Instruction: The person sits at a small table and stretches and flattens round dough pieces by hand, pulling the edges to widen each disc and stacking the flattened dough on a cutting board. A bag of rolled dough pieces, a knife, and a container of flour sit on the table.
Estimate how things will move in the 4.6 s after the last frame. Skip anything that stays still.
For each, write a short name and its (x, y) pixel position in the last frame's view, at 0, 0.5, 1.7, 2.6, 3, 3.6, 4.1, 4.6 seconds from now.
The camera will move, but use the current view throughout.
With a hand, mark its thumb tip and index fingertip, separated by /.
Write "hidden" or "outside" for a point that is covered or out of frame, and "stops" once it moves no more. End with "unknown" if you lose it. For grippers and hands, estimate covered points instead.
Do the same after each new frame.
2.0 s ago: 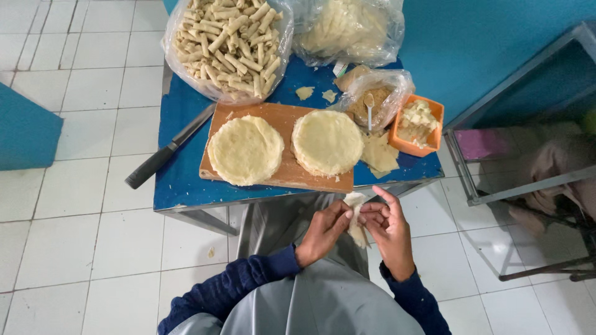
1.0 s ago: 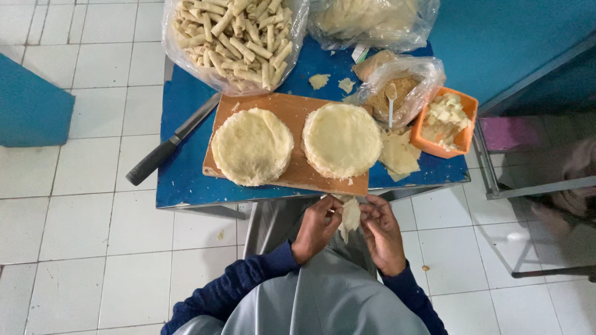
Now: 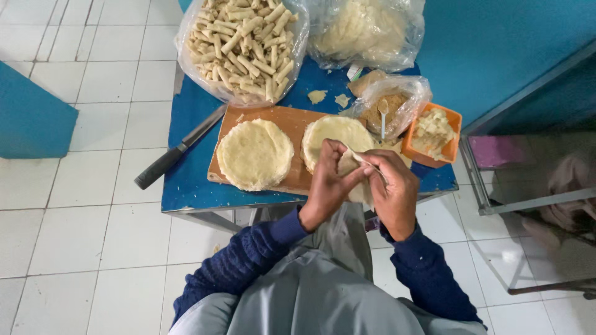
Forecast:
thin dough wrapper: (355, 175) (351, 187) (358, 195) (367, 186) (349, 197) (339, 207) (294, 189) (240, 162)
thin dough wrapper: hidden hidden hidden hidden hidden (359, 206) (375, 202) (338, 147)
left hand: (369, 169)/(347, 151) (347, 177)/(352, 172) (351, 188)/(346, 191) (352, 190)/(350, 186) (355, 190)/(340, 171) (344, 177)/(343, 178) (273, 151)/(277, 153) (229, 143)/(234, 144)
right hand: (371, 166)/(367, 156) (364, 189)/(359, 176) (380, 187)/(385, 190) (363, 186)/(370, 179) (362, 188)/(362, 183) (375, 199)/(364, 183) (407, 197)/(392, 185) (333, 166)/(325, 145)

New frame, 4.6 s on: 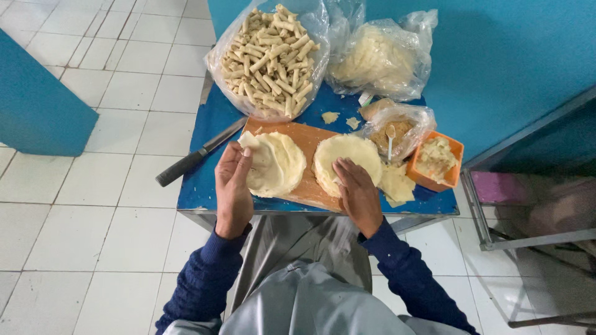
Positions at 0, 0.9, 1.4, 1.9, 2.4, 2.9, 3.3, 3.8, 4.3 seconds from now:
stack of round dough wrappers: (279, 165) (279, 165) (279, 165) (259, 167) (262, 176) (264, 190) (273, 188) (259, 188) (260, 183)
left hand: (249, 149)/(253, 151) (340, 152)/(340, 130) (274, 145)/(269, 126) (255, 161)/(243, 152) (279, 178)/(280, 176) (291, 190)/(290, 191) (288, 195)/(285, 191) (275, 196)/(260, 172) (285, 200)/(280, 183)
right hand: (340, 182)/(335, 162) (364, 153)/(368, 136) (353, 161)/(355, 136) (288, 173)/(284, 156) (289, 182)/(295, 174) (304, 190)/(306, 186) (310, 189)/(310, 188) (310, 182)/(301, 181) (280, 203)/(297, 171)

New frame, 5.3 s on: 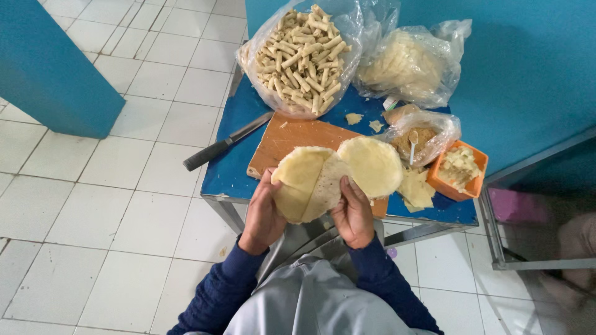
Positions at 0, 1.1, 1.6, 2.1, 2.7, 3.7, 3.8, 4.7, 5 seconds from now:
stack of round dough wrappers: (300, 181) (289, 172) (297, 174) (312, 169) (312, 172) (297, 181) (293, 174) (296, 168) (306, 170)
thin dough wrapper: (327, 187) (369, 165) (369, 164) (369, 164) (369, 164) (369, 164) (369, 164) hidden hidden
thin dough wrapper: hidden hidden hidden hidden (329, 179) (389, 210) (424, 197) (368, 164) (371, 164)
left hand: (278, 183)/(286, 171) (253, 172)/(268, 162) (276, 176)/(280, 167) (320, 187)/(309, 176) (303, 176)/(305, 166) (266, 160)/(274, 158) (262, 158)/(270, 156) (269, 164)/(279, 154) (279, 166)/(288, 163)
right hand: (347, 182)/(338, 172) (370, 186)/(362, 167) (341, 182)/(344, 149) (327, 185)/(330, 176) (349, 172)/(342, 172) (424, 202)/(413, 195) (447, 194)/(439, 185) (371, 196)/(364, 172) (337, 194)/(337, 159)

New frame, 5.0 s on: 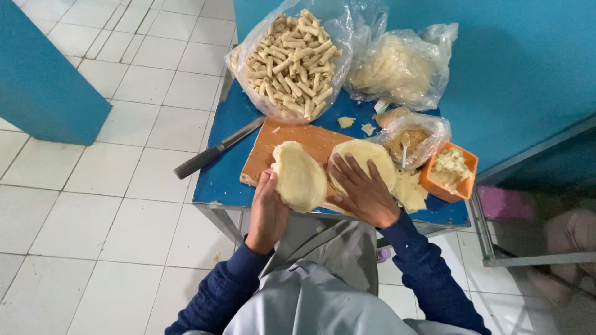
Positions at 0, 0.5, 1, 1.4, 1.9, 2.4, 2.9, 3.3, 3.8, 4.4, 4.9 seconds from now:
stack of round dough wrappers: (299, 176) (306, 173) (311, 173) (308, 167) (306, 163) (313, 178) (299, 173) (299, 178) (292, 180) (304, 180) (312, 178)
thin dough wrapper: hidden hidden hidden (318, 176) (320, 180) (325, 190) (331, 189) (364, 219) (367, 162) (367, 169) (367, 169)
left hand: (272, 172)/(281, 169) (304, 185)/(307, 185) (323, 181)/(310, 160) (314, 176)/(310, 161) (304, 178)/(306, 171) (301, 185)/(309, 171) (270, 171)/(282, 159) (264, 175)/(277, 160) (264, 176)/(276, 162) (292, 184)/(294, 184) (314, 201)/(312, 203)
right hand: (331, 198)/(330, 163) (321, 189)/(324, 188) (336, 182)/(330, 181) (324, 187)/(324, 188) (337, 174)/(329, 174) (336, 167)/(334, 159) (359, 193)/(348, 186) (397, 228)/(386, 217) (363, 181)/(359, 162) (339, 195)/(338, 176) (323, 190)/(325, 188)

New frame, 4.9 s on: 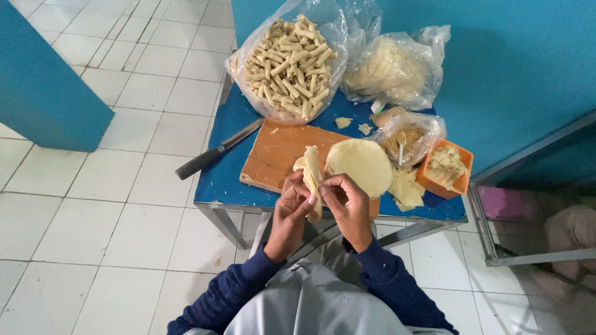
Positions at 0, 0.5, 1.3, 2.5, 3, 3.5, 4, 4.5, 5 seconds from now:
stack of round dough wrappers: (311, 177) (309, 184) (312, 186) (309, 164) (291, 157) (285, 161) (306, 165) (318, 172) (321, 180)
thin dough wrapper: hidden (317, 185) (325, 194) (345, 184) (424, 183) (362, 158) (367, 162) stops
left hand: (313, 199)/(311, 201) (307, 193)/(310, 180) (301, 200)/(304, 179) (282, 169)/(293, 151) (265, 164)/(269, 143) (270, 166)/(268, 149) (302, 175)/(304, 159) (323, 191)/(323, 184) (315, 194)/(319, 184)
right hand: (322, 188)/(324, 186) (326, 196)/(323, 196) (336, 187)/(332, 176) (374, 190)/(363, 183) (444, 181)/(434, 183) (361, 198)/(350, 176) (344, 186)/(342, 159) (339, 183)/(337, 184) (343, 183)/(338, 169)

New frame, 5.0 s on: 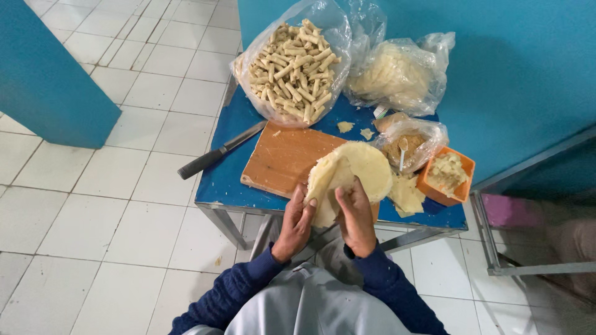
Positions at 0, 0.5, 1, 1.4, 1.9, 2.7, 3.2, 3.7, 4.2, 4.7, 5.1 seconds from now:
stack of round dough wrappers: (321, 183) (314, 179) (310, 179) (291, 169) (290, 178) (304, 179) (323, 181) (323, 181) (315, 190) (313, 194) (305, 188)
thin dough wrapper: (334, 191) (341, 187) (347, 207) (406, 221) (362, 170) stops
thin dough wrapper: hidden hidden hidden hidden hidden hidden hidden hidden (325, 196) (336, 195) (339, 200)
left hand: (315, 198)/(320, 187) (291, 181)/(298, 168) (283, 173)/(296, 157) (265, 163)/(275, 148) (271, 171)/(277, 155) (292, 181)/(296, 176) (319, 198)/(320, 193) (322, 198)/(321, 194) (304, 197)/(312, 193) (291, 196)/(301, 191) (275, 180)/(290, 173)
right hand: (342, 187)/(338, 173) (358, 193)/(348, 181) (382, 218)/(374, 211) (434, 220)/(424, 221) (363, 196)/(354, 175) (344, 198)/(343, 171) (331, 195)/(334, 191) (337, 197)/(338, 195) (344, 195)/(336, 189) (348, 183)/(341, 171) (365, 201)/(351, 193)

